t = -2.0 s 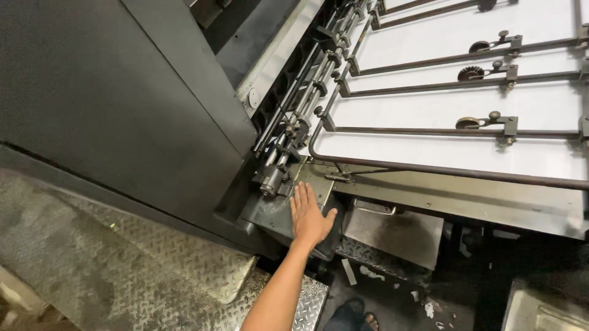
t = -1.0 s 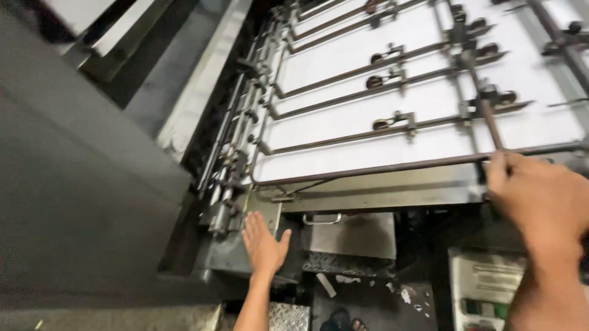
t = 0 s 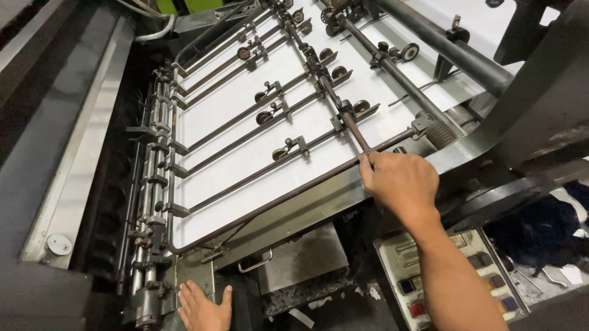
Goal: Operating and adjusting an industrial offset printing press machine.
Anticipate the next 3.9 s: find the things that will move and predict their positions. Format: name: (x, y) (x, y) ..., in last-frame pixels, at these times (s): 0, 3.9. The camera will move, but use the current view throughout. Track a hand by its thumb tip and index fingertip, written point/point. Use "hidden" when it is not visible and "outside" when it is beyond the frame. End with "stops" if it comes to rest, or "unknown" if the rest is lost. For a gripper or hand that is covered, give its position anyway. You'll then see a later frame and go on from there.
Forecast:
right hand: (364, 157)/(374, 168) (380, 151)/(382, 163)

